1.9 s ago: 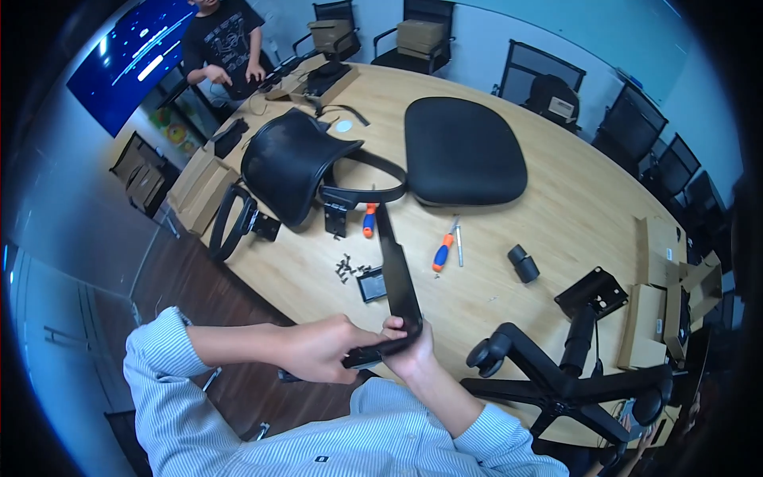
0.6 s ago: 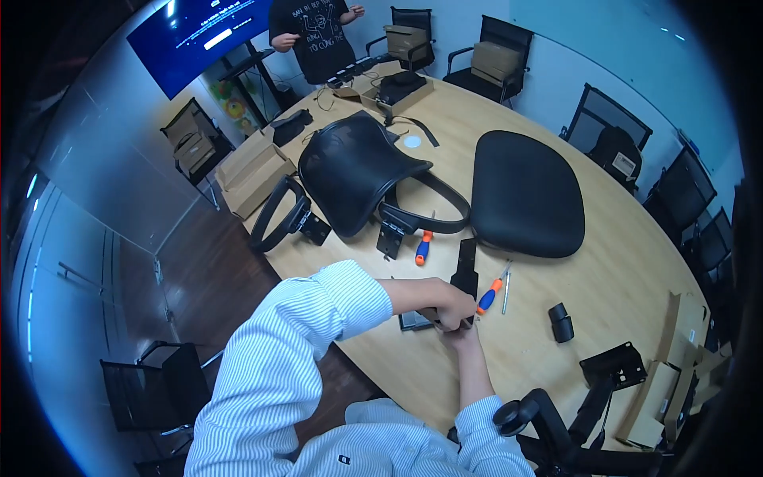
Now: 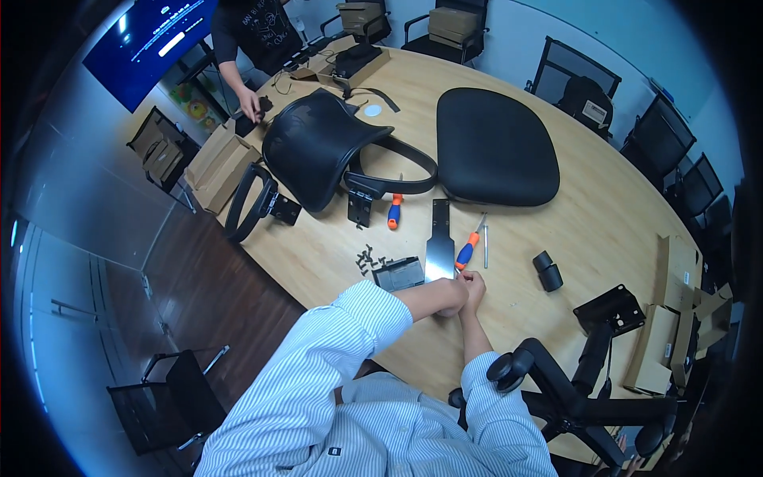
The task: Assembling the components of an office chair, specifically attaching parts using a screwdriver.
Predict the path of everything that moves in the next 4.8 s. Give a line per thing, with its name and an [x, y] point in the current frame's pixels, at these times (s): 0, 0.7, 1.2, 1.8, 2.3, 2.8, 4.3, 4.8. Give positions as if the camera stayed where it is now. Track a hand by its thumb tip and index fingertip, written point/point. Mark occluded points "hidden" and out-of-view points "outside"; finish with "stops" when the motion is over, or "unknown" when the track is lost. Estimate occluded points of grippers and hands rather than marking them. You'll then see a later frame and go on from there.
black loop armrest with mounting plate: [255, 203] [255, 203] [255, 203] [255, 203] [255, 203] [262, 199] [266, 180] [263, 183]
orange and blue screwdriver: [396, 207] [396, 207] [396, 207] [396, 207] [396, 207] [396, 207] [297, 274] [300, 283]
left hand: [439, 310]/[439, 307] [456, 303]/[455, 297] [462, 300]/[456, 291] [351, 354]/[351, 348] [278, 213]/[260, 201] [284, 203]/[283, 208] [288, 240]/[291, 213] [293, 251]/[293, 220]
right hand: [459, 276]/[463, 276] [462, 274]/[467, 271] [461, 298]/[464, 288] [438, 351]/[460, 326] [443, 350]/[473, 332] [431, 353]/[460, 338] [312, 290]/[313, 284] [316, 297]/[316, 292]

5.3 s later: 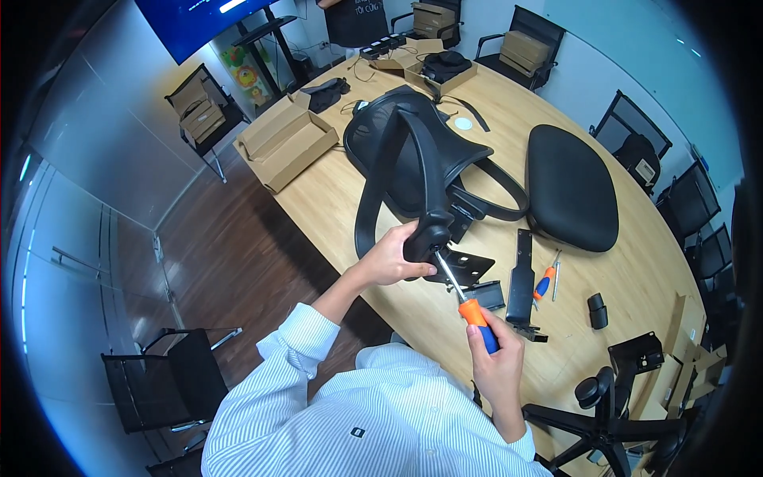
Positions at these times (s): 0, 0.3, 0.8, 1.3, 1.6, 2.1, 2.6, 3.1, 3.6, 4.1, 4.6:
black loop armrest with mounting plate: [410, 191] [406, 191] [407, 195] [405, 200] [410, 199] [420, 202] [425, 216] [441, 210] [454, 192] [465, 156] [466, 156]
orange and blue screwdriver: [471, 310] [471, 310] [471, 314] [471, 315] [463, 333] [467, 329] [457, 350] [463, 350] [474, 328] [490, 292] [489, 296]
left hand: [435, 273]/[439, 235] [431, 272]/[437, 235] [433, 275]/[439, 240] [439, 278]/[441, 242] [434, 286]/[444, 247] [436, 289]/[450, 250] [436, 303]/[449, 266] [444, 298]/[460, 261] [460, 280]/[471, 241] [473, 244]/[485, 203] [475, 245]/[485, 208]
right hand: [471, 327]/[480, 312] [472, 328]/[482, 309] [471, 333]/[482, 314] [474, 332]/[483, 316] [470, 336]/[451, 340] [457, 336]/[464, 329] [460, 348]/[446, 350] [468, 333]/[446, 346] [484, 306]/[454, 312] [494, 263]/[469, 272] [486, 264]/[475, 276]

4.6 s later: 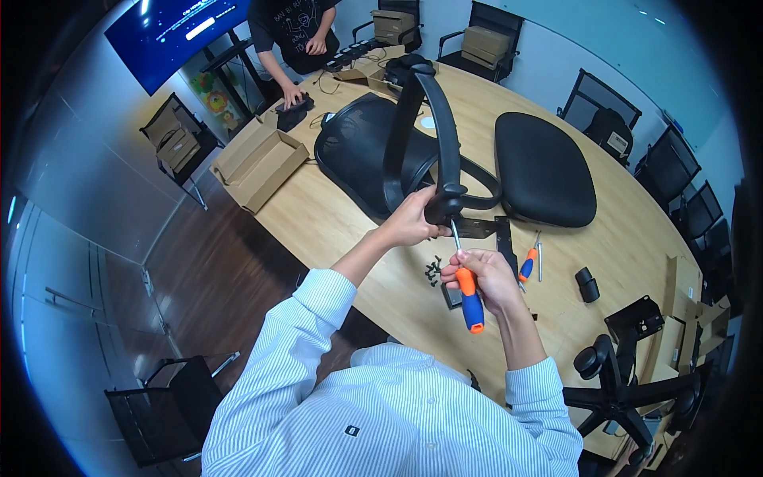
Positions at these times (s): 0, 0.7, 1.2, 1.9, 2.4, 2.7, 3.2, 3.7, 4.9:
black loop armrest with mounting plate: [427, 150] [429, 189] [429, 182] [408, 179] [406, 176] [414, 174] [419, 172] [436, 170] [420, 174]
orange and blue screwdriver: [466, 280] [440, 329] [456, 328] [460, 294] [455, 293] [462, 296] [466, 290] [472, 274] [456, 287]
left hand: [448, 234]/[453, 197] [438, 277]/[447, 244] [437, 274]/[444, 241] [437, 258]/[435, 227] [433, 253]/[434, 220] [438, 254]/[439, 223] [443, 253]/[445, 219] [458, 252]/[459, 220] [443, 261]/[447, 234]
right hand: [460, 250]/[451, 264] [451, 326]/[416, 327] [458, 333]/[444, 332] [456, 308]/[466, 302] [451, 297]/[454, 297] [454, 290]/[456, 289] [455, 285]/[465, 283] [471, 248]/[455, 259] [464, 258]/[452, 266]

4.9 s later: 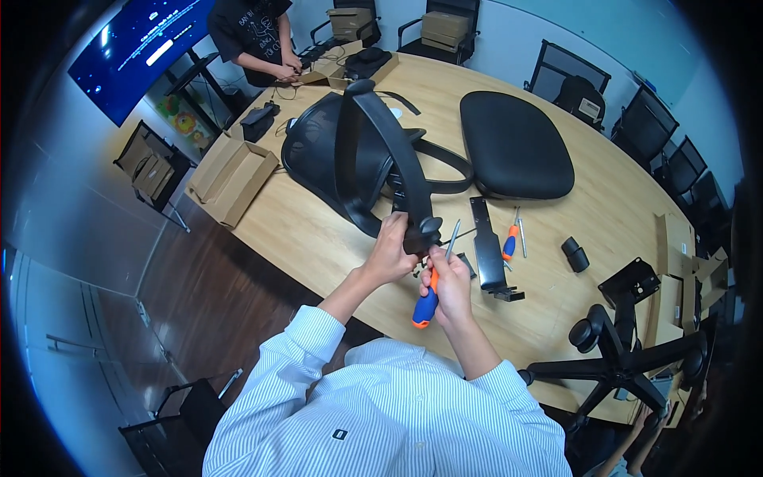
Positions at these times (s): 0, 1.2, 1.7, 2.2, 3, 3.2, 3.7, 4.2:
orange and blue screwdriver: [435, 277] [450, 302] [451, 303] [456, 302] [451, 293] [442, 300] [447, 302] [450, 304]
right hand: [439, 246]/[428, 256] [454, 318]/[452, 300] [464, 310]/[453, 299] [468, 311]/[458, 297] [447, 297]/[445, 292] [445, 296]/[438, 293] [444, 297]/[445, 302] [442, 300]/[445, 296]

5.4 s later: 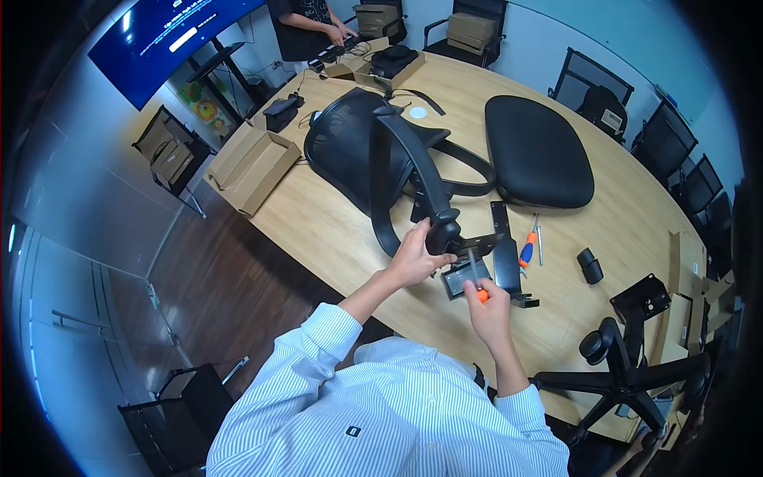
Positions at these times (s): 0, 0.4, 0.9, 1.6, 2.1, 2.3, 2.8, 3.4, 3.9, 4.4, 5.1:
black loop armrest with mounting plate: [411, 188] [404, 183] [378, 191] [360, 199] [377, 186] [385, 177] [374, 172] [361, 163] [360, 158] [365, 159] [370, 161]
orange and blue screwdriver: [480, 291] [463, 271] [481, 263] [472, 246] [429, 310] [427, 308] [434, 309] [435, 299] [432, 301] [433, 308] [435, 316]
left hand: [453, 260]/[445, 222] [444, 254]/[439, 225] [437, 242]/[421, 215] [378, 204]/[389, 219] [385, 202]/[396, 217] [396, 203]/[407, 214] [394, 211]/[401, 212] [416, 227]/[400, 204] [409, 224]/[400, 198] [415, 232]/[404, 206] [422, 238]/[410, 211]
right hand: [471, 282]/[471, 287] [461, 244]/[450, 255] [467, 245]/[468, 246] [467, 254]/[474, 252] [430, 303]/[412, 297] [430, 295]/[411, 299] [445, 293]/[417, 301] [430, 300]/[435, 290] [423, 305]/[428, 307] [426, 310]/[421, 312] [436, 316]/[428, 310]

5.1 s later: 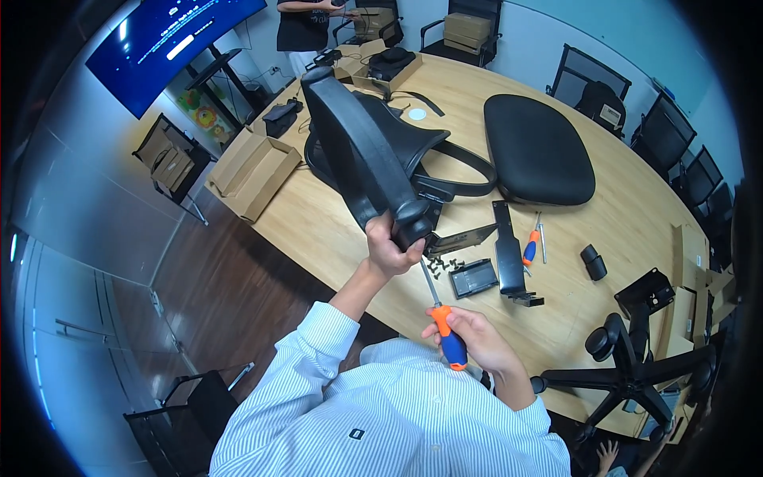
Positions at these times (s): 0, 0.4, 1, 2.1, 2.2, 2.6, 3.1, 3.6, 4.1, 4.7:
black loop armrest with mounting plate: [372, 165] [370, 167] [365, 166] [374, 170] [369, 169] [367, 171] [372, 175] [381, 177] [384, 192] [371, 145]
orange and blue screwdriver: [441, 317] [443, 315] [441, 317] [446, 325] [446, 325] [450, 326] [444, 339] [450, 348] [459, 358] [475, 279]
left hand: [426, 240]/[413, 213] [423, 238]/[412, 214] [421, 244]/[410, 217] [424, 251]/[416, 222] [423, 250]/[414, 221] [420, 251]/[411, 221] [426, 260]/[418, 229] [433, 270]/[428, 236] [435, 285]/[430, 251] [422, 187]/[423, 177]
right hand: [442, 318]/[433, 311] [439, 320]/[434, 310] [439, 307]/[430, 310] [446, 317]/[427, 321] [447, 317]/[429, 321] [454, 313]/[431, 320] [442, 322]/[430, 329] [447, 334]/[425, 336] [473, 372]/[447, 373] [481, 305]/[496, 294]

